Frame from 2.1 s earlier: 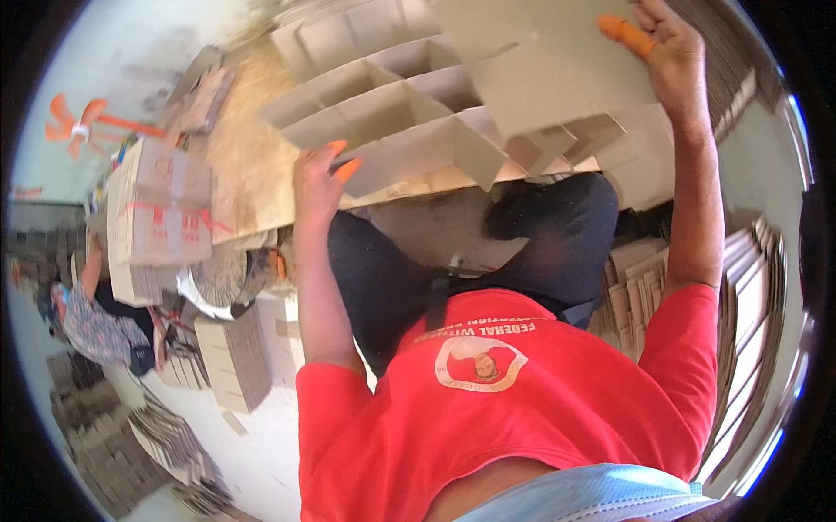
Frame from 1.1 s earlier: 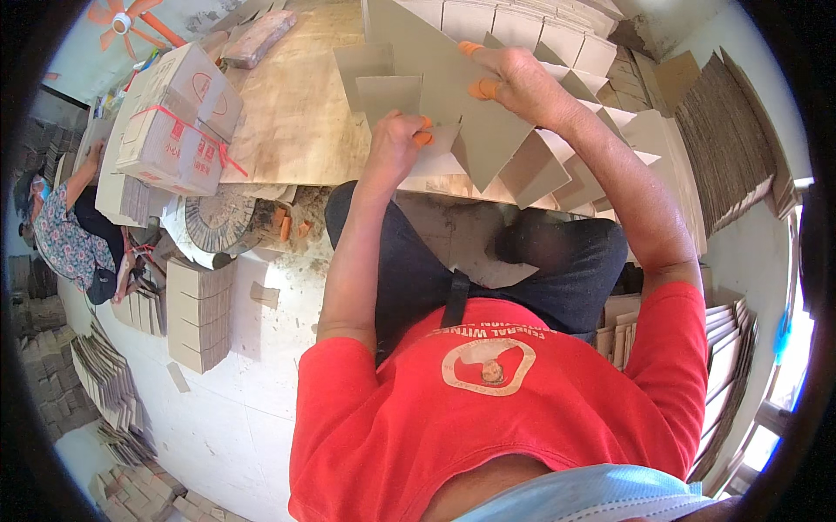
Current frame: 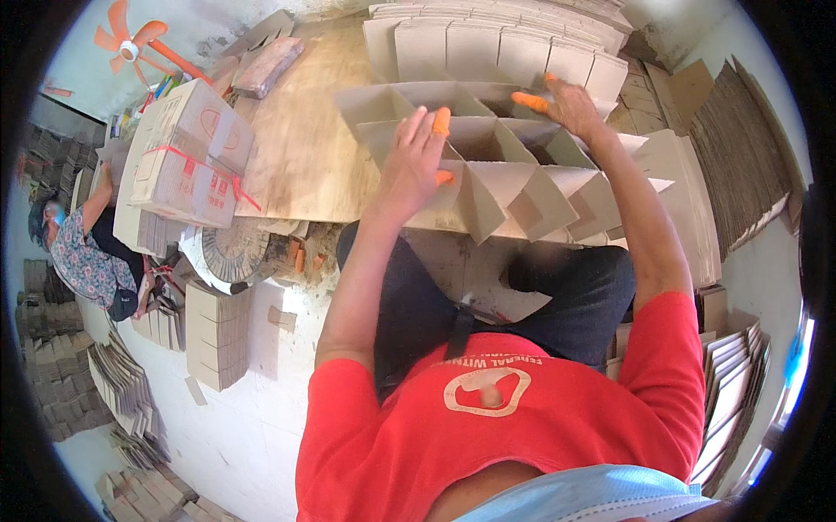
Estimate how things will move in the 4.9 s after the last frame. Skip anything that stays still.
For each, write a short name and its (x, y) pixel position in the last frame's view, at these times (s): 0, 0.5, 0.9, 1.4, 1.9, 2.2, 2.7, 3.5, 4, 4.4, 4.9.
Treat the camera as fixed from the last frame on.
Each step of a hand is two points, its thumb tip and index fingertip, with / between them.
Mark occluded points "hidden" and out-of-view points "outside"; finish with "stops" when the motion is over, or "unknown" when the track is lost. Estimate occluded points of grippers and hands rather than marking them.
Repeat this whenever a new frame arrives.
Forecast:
cardboard divider grid: (494, 157) (474, 164) (319, 142) (287, 166) (299, 159) stops
short slotted cardboard sheet: hidden (670, 211) (670, 211) (670, 211) (657, 209) (664, 205) (694, 154) (657, 124) (633, 101) stops
long slotted cardboard strip: (503, 59) (503, 59) (503, 59) (503, 59) (503, 59) (503, 59) (517, 76) (522, 103) (542, 144) (560, 153) (557, 165)
long slotted cardboard strip: hidden hidden hidden hidden hidden hidden hidden (535, 58) (535, 58) (508, 68) (511, 80)
left hand: (448, 171)/(445, 122) (433, 149)/(440, 133) (300, 228)/(297, 214) (315, 199)/(290, 201) (472, 115)/(460, 101) (548, 70)/(544, 41) (544, 45)/(555, 41) (576, 104)/(579, 107) (614, 135)/(595, 111) (551, 66)/(553, 43) (561, 72)/(565, 67)
right hand: (525, 101)/(546, 79) (517, 153)/(518, 147) (532, 223)/(521, 198) (668, 243)/(677, 226) (684, 230)/(701, 226) (700, 226)/(702, 238) (727, 175)/(730, 167) (680, 120)/(692, 97) (639, 161)/(662, 120) stops

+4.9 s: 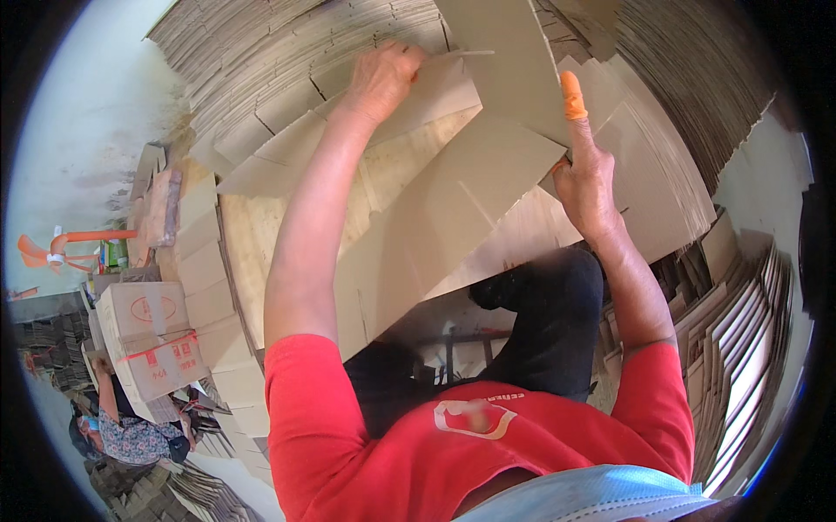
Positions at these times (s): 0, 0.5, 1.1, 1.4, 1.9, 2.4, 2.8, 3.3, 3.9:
short slotted cardboard sheet: (512, 68) (508, 78) (498, 79) (490, 82) (502, 89) (496, 91) (497, 94) (525, 96) (525, 85)
long slotted cardboard strip: (438, 222) (437, 239) (436, 240) (434, 248) (438, 253) (438, 255) (436, 255) (442, 247) (464, 252)
long slotted cardboard strip: (346, 130) (343, 155) (335, 185) (348, 176) (353, 161) (355, 189) (359, 197) (419, 223) (438, 184)
long slotted cardboard strip: hidden (326, 108) (326, 108) (326, 108) (326, 108) (326, 108) (326, 108) (326, 108) (346, 111)
left hand: (410, 71)/(412, 61) (437, 101)/(448, 98) (435, 130)/(445, 121) (407, 116)/(424, 102) (407, 117)/(419, 106) (420, 135)/(436, 128) (421, 128)/(430, 119) (468, 144)/(434, 106) (400, 53)/(396, 36)
right hand: (559, 153)/(568, 80) (546, 178)/(565, 99) (545, 188)/(554, 115) (542, 198)/(554, 130) (553, 203)/(563, 134) (550, 203)/(552, 137) (556, 211)/(552, 151) (561, 204)/(570, 139) (563, 212)/(565, 144)

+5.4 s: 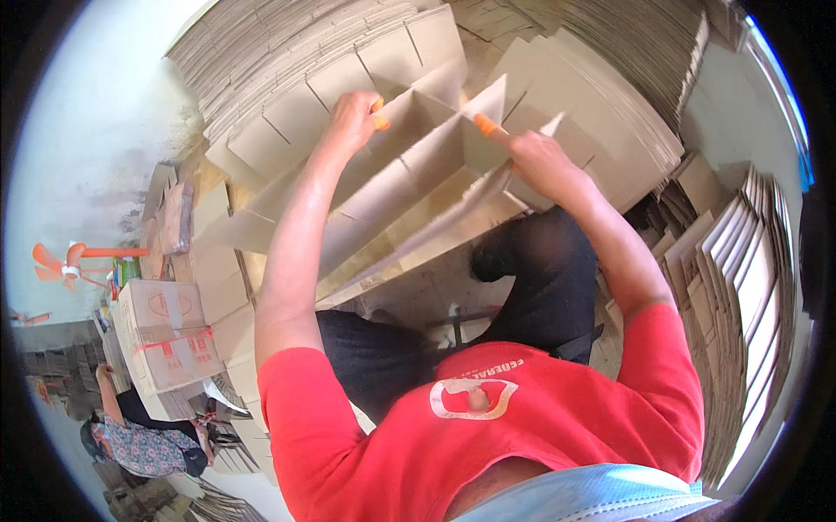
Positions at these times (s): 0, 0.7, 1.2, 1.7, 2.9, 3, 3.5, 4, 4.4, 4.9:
long slotted cardboard strip: (431, 232) (431, 229) (425, 230) (419, 247) (425, 235) (423, 233) (410, 245) (402, 258) stops
long slotted cardboard strip: (398, 189) (317, 249) stops
long slotted cardboard strip: (346, 163) (276, 231) stops
short slotted cardboard sheet: (588, 117) (581, 125) (613, 93) (445, 141) (429, 169) stops
short slotted cardboard sheet: hidden hidden (624, 177) hidden (588, 129) (579, 117) (542, 136) (391, 191) (382, 189) (367, 189)
left hand: (385, 121)/(368, 118) (383, 257)/(357, 232) (397, 244)/(386, 233) (414, 236)/(401, 228) (398, 250)/(379, 228) (395, 252)/(372, 233) (386, 257)/(376, 245) (387, 253)/(382, 246) (385, 248)/(381, 240) (387, 246)/(383, 238)
right hand: (522, 153)/(483, 114) (618, 154)/(630, 118) (662, 86)/(665, 41) (545, 139)/(526, 90) (617, 134)/(635, 123) (623, 124)/(640, 115) (587, 92)/(578, 16) (422, 146)/(363, 102) (411, 164)/(361, 120) (401, 168)/(349, 141)

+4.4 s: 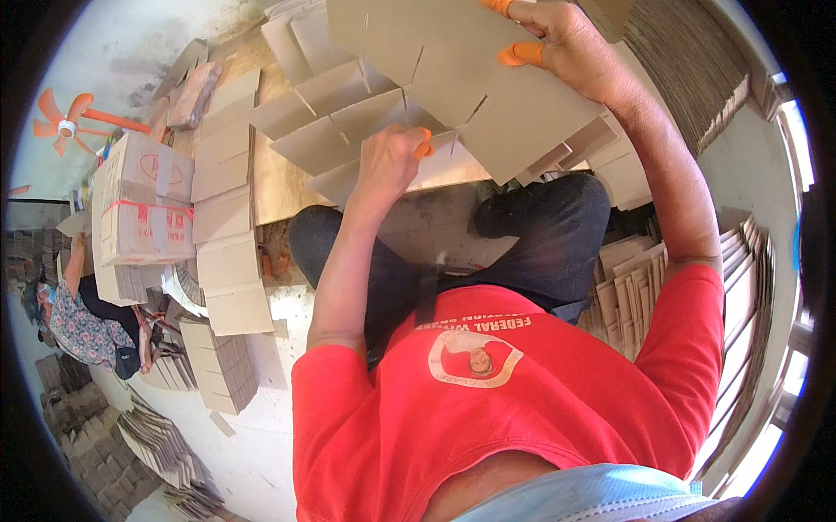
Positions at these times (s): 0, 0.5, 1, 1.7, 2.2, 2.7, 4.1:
long slotted cardboard strip: (438, 163) (435, 159) (434, 160) (476, 138) (474, 141) (406, 162) (404, 176)
short slotted cardboard sheet: (470, 72) (447, 75) (429, 89) (440, 123) stops
short slotted cardboard sheet: hidden hidden (630, 115) (630, 115) (646, 110) (508, 73) (368, 152)
left hand: (428, 147)/(427, 138) (430, 145)/(429, 137) (427, 141)/(425, 134) (450, 165)/(451, 108) (426, 154)/(409, 110) (362, 170)/(357, 159) (361, 161)/(359, 158)
right hand: (513, 55)/(485, 8) (489, 66)/(455, 26) (468, 109)/(420, 66) (643, 137)/(662, 128) (673, 127)/(688, 123) (553, 37)/outside (397, 160)/(364, 132)

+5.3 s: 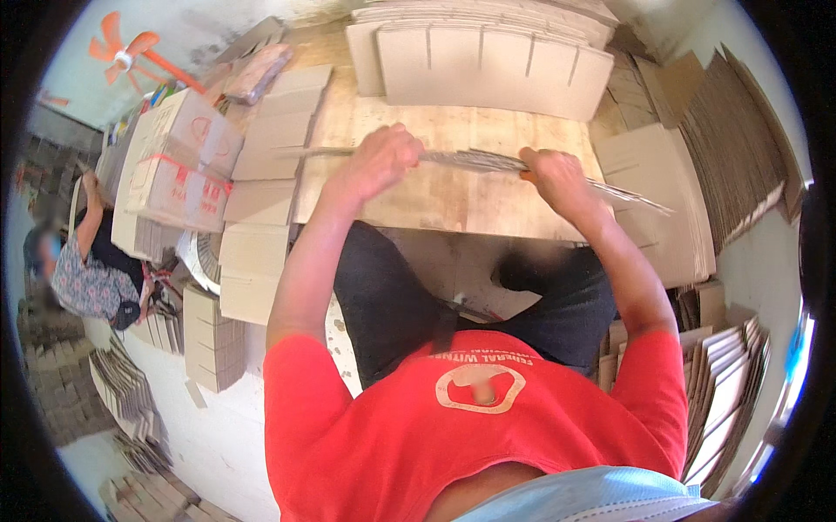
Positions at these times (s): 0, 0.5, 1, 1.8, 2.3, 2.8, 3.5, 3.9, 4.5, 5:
long slotted cardboard strip: (477, 162) (278, 173) (281, 179) (278, 165) stops
short slotted cardboard sheet: (660, 202) (660, 202) (660, 202) (698, 167) (658, 123) (643, 107) (649, 114) (638, 114) (630, 103) (619, 95)
long slotted cardboard strip: (494, 72) (494, 72) (494, 72) (494, 72) (498, 77) (484, 90) (487, 87) (497, 101) (531, 157) (547, 157)
left hand: (403, 159)/(411, 149) (269, 216)/(258, 202) (321, 183)/(302, 174) (517, 71)/(512, 41) (530, 49)/(535, 36) (542, 79)/(543, 75) (543, 85)/(554, 74) (560, 96)/(560, 100) (578, 101)/(561, 76) (537, 57)/(540, 42)
right hand: (531, 173)/(529, 153) (619, 210)/(623, 195) (669, 239)/(692, 227) (712, 205)/(717, 201) (675, 153)/(691, 139) (659, 124)/(679, 105) (663, 128)/(684, 110) (645, 133)/(661, 106) (626, 166)/(648, 126) (620, 159)/(645, 118)

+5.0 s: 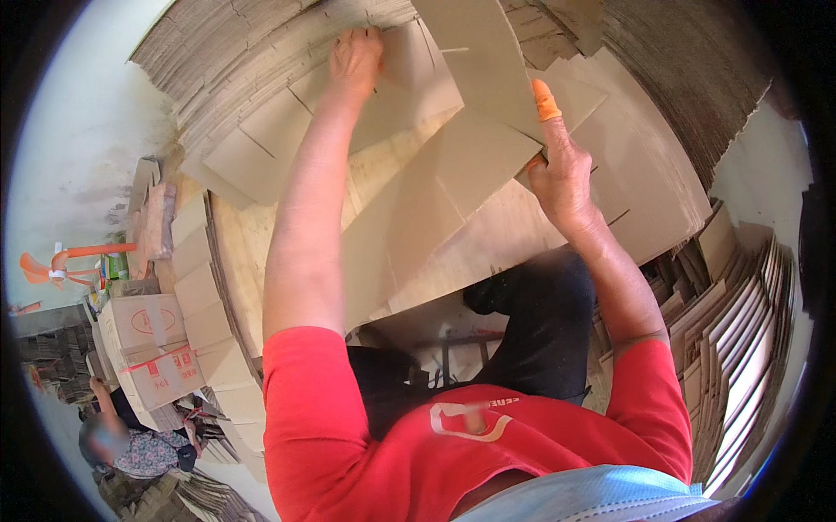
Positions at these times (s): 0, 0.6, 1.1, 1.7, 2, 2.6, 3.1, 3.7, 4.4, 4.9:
short slotted cardboard sheet: (486, 65) (486, 72) (479, 77) (491, 77) (491, 81) (493, 92) (473, 103) (465, 152) (508, 182) (508, 182)
long slotted cardboard strip: (431, 202) (421, 224) (412, 238) (438, 239) (441, 235) (444, 262) (431, 281) (433, 279) (422, 244) (421, 238)
long slotted cardboard strip: (333, 111) (336, 136) (377, 205) (408, 176) (416, 170) (413, 194) (393, 225) (386, 245) (370, 241) (370, 241)
long slotted cardboard strip: hidden hidden (311, 113) (311, 113) (324, 117) (323, 132) (307, 147) (312, 189) (321, 201) (321, 201)
left hand: (377, 59)/(369, 40) (397, 76)/(403, 62) (432, 121)/(433, 113) (387, 73)/(365, 41) (369, 58)/(366, 33) (369, 67)/(372, 52) (368, 72)/(371, 61) (368, 124)/(350, 125) (364, 311)/(350, 303) (368, 301)/(350, 288)
right hand: (530, 152)/(541, 81) (528, 157)/(538, 87) (531, 172)/(534, 101) (546, 195)/(545, 127) (546, 194)/(537, 131) (551, 208)/(543, 146) (538, 223)/(531, 157) (546, 219)/(513, 164) (640, 178)/(665, 148) (652, 171)/(677, 178)

